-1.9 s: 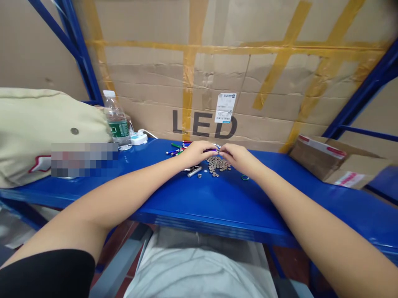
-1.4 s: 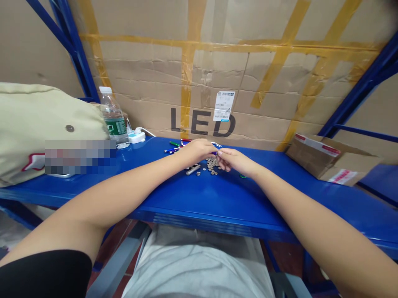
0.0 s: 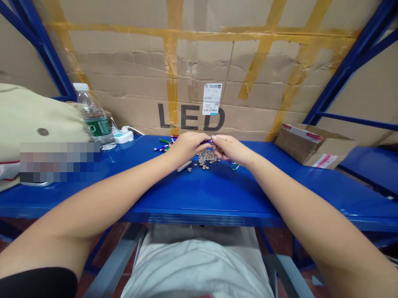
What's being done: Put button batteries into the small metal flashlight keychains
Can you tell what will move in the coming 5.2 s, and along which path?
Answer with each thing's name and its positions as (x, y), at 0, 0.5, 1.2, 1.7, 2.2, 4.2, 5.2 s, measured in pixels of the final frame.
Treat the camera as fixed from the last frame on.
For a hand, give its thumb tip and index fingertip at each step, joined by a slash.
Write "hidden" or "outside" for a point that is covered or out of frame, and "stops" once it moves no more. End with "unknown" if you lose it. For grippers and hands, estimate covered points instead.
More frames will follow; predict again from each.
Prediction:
blue metal flashlight body: (207, 142) (201, 146) (202, 146) (200, 146) (201, 146) (205, 143) (205, 143)
flashlight end cap with keychain clip: hidden (229, 154) (209, 148) (208, 148) (205, 147) (209, 144) (209, 145)
left hand: (211, 146)/(211, 143) (205, 149)/(207, 146) (205, 148)/(206, 149) (205, 149)/(205, 148) (203, 145)/(202, 146) unknown
right hand: (210, 135)/(215, 149) (231, 162)/(235, 164) (208, 148)/(212, 156) (209, 147)/(217, 158) (206, 147)/(212, 157) stops

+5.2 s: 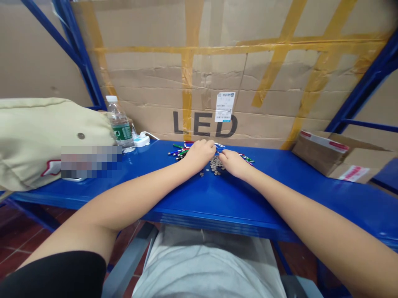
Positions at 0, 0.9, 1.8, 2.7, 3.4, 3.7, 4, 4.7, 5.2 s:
blue metal flashlight body: (216, 149) (211, 146) stops
silver metal flashlight body: hidden hidden (187, 159) (199, 159) (202, 162) stops
silver button battery: hidden hidden (219, 171) (215, 160) (212, 159) (211, 159) (213, 160) (212, 159) hidden
left hand: (210, 150)/(210, 153) (210, 142)/(210, 140) (187, 165)/(186, 165) (208, 164)/(206, 162) (208, 166)/(208, 164) (207, 165)/(207, 164) (207, 164)/(208, 162) (205, 161)/(206, 159) (204, 162)/(205, 160)
right hand: (218, 155)/(222, 160) (230, 146)/(229, 149) (223, 173)/(221, 173) (217, 163)/(217, 162) (213, 161)/(214, 160) (213, 162)/(212, 159) (215, 163)/(214, 159) (217, 163)/(213, 161) (217, 175)/(215, 174)

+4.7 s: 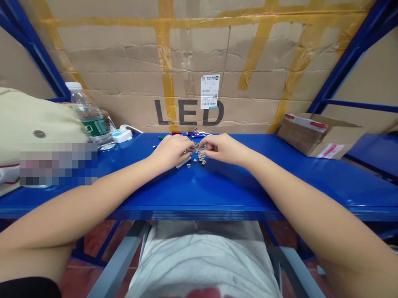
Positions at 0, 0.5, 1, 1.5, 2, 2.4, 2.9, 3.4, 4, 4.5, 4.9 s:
silver button battery: hidden (203, 162) (200, 150) (198, 150) hidden hidden hidden hidden hidden hidden hidden
silver button battery: hidden hidden hidden hidden hidden (206, 160) (201, 147) (198, 151) (197, 152) hidden hidden
right hand: (204, 153)/(200, 151) (205, 165)/(203, 164) (202, 152)/(201, 150) (202, 152)/(201, 151) (206, 154)/(202, 153) (209, 161)/(207, 162) (204, 149)/(203, 149) (201, 153)/(200, 153) (201, 154)/(199, 153) (196, 160)/(193, 158) (195, 167)/(191, 168)

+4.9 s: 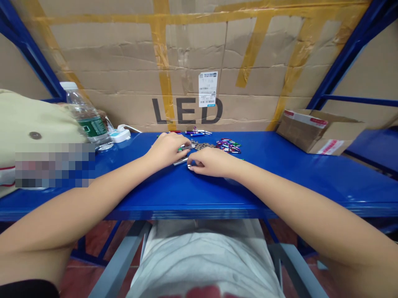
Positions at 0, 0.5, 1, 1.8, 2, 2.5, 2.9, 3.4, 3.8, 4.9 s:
silver metal flashlight body: (185, 147) (186, 148) (189, 148) (195, 152) (196, 152) (195, 143) (195, 148) (194, 147) (196, 144) (196, 145)
silver button battery: (188, 166) (193, 145) hidden hidden hidden hidden hidden hidden hidden hidden
left hand: (188, 149)/(189, 148) (190, 150)/(191, 148) (190, 150)/(193, 147) (193, 153)/(198, 152) (194, 153)/(197, 152) (194, 145)/(198, 144) (195, 149)/(199, 149) (193, 148)/(198, 147) stops
right hand: (193, 166)/(189, 167) (198, 147)/(191, 144) (200, 147)/(198, 149) (201, 154)/(203, 157) (200, 154)/(205, 159) (199, 144)/(204, 151) (200, 152)/(209, 153) (199, 148)/(206, 153) (199, 146)/(206, 148) (199, 144)/(205, 148)

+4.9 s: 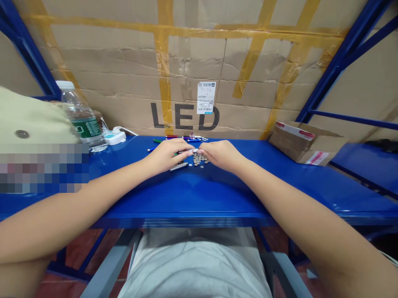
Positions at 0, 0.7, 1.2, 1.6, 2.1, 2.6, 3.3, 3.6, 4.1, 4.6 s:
right hand: (197, 151)/(203, 154) (197, 142)/(205, 159) (197, 150)/(199, 153) (195, 146)/(200, 161) (194, 143)/(201, 159) (197, 140)/(200, 156) (199, 137)/(206, 162) (198, 138)/(205, 159) (197, 155)/(205, 160) (195, 146)/(199, 163)

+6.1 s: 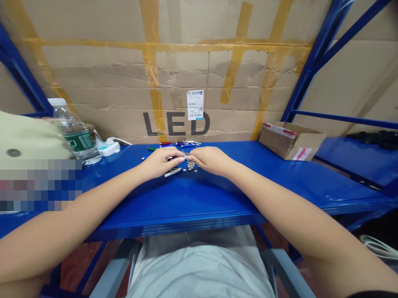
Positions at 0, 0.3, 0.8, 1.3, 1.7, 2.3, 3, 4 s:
silver metal flashlight body: (182, 157) (179, 162) (182, 156) (179, 155) (182, 158) (183, 162) (184, 164) (187, 166)
left hand: (185, 158)/(187, 158) (182, 163)/(186, 162) (180, 160)/(184, 155) (182, 155)/(184, 152) (183, 160)/(185, 158) (185, 164)/(187, 161) (185, 166)/(187, 164) (186, 167)/(187, 165)
right hand: (187, 158)/(192, 163) (184, 161)/(190, 170) (185, 151)/(190, 168) (220, 147)/(219, 149) (222, 152)/(220, 153) (211, 151)/(214, 153) (215, 153)/(212, 153) (210, 153)/(211, 154)

